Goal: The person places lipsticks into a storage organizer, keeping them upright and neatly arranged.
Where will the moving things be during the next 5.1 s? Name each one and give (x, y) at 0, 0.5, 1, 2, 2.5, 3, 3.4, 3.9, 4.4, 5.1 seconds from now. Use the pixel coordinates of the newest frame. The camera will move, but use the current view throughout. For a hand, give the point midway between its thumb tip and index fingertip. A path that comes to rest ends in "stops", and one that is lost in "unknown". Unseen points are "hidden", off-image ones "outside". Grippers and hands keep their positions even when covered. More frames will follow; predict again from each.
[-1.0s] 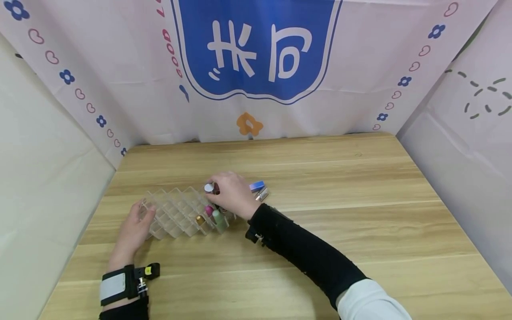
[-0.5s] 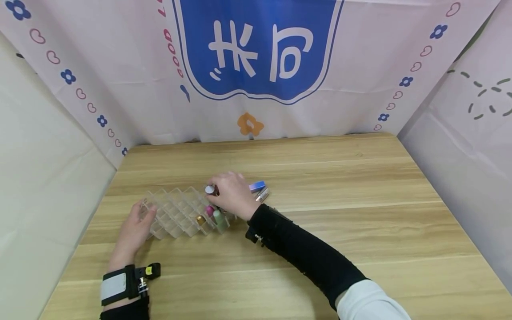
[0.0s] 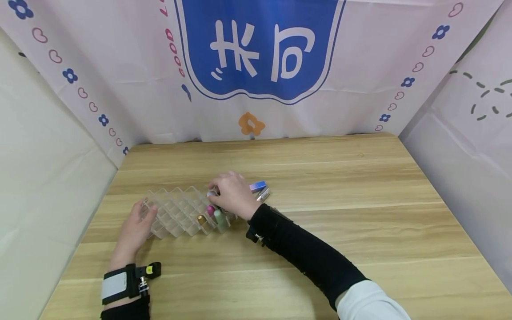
silver and clear pink lipstick: (264, 195) (264, 195) (261, 197) (256, 200) (255, 201) (255, 201) (257, 196) (254, 189) (248, 182) (233, 173)
right hand: (202, 193) (211, 186) (230, 185) (245, 201) (247, 205) (248, 205) (247, 200) (246, 193) (239, 184) (222, 175)

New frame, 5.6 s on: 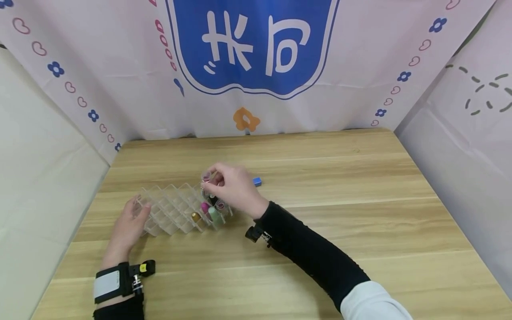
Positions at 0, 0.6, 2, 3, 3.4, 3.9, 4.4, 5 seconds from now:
silver and clear pink lipstick: (206, 181) (196, 190) (196, 195) (196, 199) stops
right hand: (197, 182) (187, 191) (186, 198) (185, 200) (186, 201) (187, 201) (188, 196) (210, 177)

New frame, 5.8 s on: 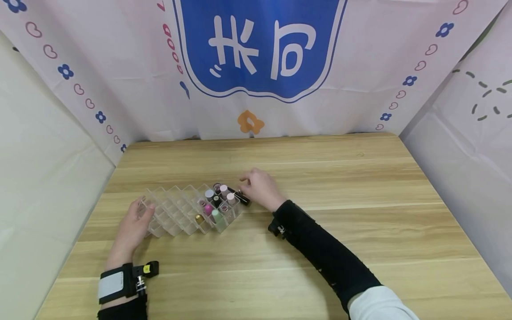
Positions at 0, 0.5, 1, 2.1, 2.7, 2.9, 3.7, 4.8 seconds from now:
blue and pink gradient lipstick: hidden (245, 188) (245, 188) (248, 182) (242, 175) (237, 171) (214, 180) (192, 204)
right hand: (233, 184) (236, 188) (236, 190) (239, 185) (234, 177) (228, 174) (206, 181) (185, 202)

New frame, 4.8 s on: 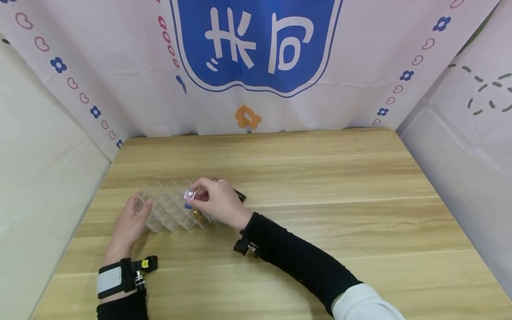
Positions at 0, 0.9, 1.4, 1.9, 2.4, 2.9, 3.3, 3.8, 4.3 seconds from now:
right hand: (182, 197) (182, 204) (183, 206) (183, 207) (195, 184) (217, 174) (223, 183) (225, 186) (227, 188)

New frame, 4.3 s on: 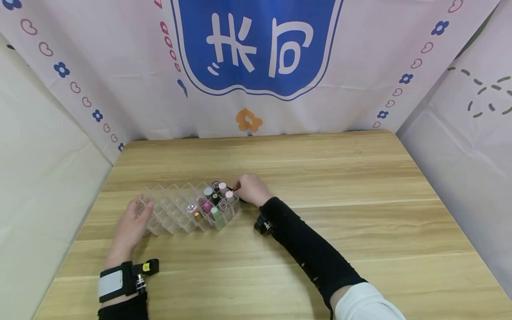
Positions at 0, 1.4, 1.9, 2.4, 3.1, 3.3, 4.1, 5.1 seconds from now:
slim black lipstick: (238, 196) (238, 178) (229, 172) (206, 187) (183, 206) (181, 208) (182, 213) (182, 216)
right hand: (227, 191) (229, 177) (220, 169) (199, 181) (175, 203) (173, 204) (173, 213) (175, 217)

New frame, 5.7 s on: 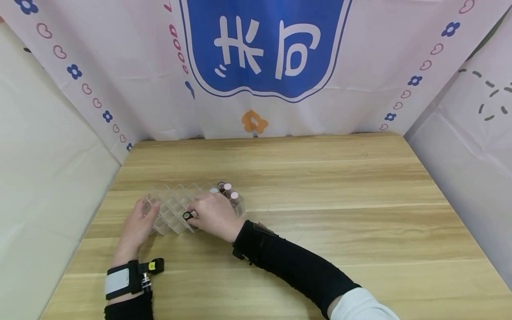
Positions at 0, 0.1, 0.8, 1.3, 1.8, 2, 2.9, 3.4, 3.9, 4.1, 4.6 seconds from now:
clear plastic lipstick organizer: (195, 209) (195, 209) (195, 208) (194, 208) (194, 209) (194, 208) (207, 207) (221, 205) (237, 203) (242, 203) (255, 201)
dark lipstick with pale blue end: (214, 190) (214, 190) (214, 190) (214, 190) (214, 193) (214, 193) (228, 192) (241, 191) (257, 190) (262, 190) (275, 189)
silver and clear pink lipstick: (207, 202) (207, 202) (207, 202) (207, 202) (207, 202) (207, 202) (221, 200) (234, 199) (251, 197) (256, 198) (268, 197)
blue and pink gradient lipstick: (197, 209) (197, 209) (197, 209) (197, 209) (197, 209) (197, 209) (212, 207) (225, 206) (242, 203) (247, 203) (260, 203)
slim black lipstick: (189, 217) (189, 217) (189, 218) (189, 218) (189, 218) (189, 218) (203, 215) (217, 213) (234, 211) (238, 210) (252, 209)
right hand: (182, 218) (182, 218) (200, 191) (220, 196) (216, 206) (217, 207) (233, 208) (246, 207) (262, 207) (267, 206) (280, 206)

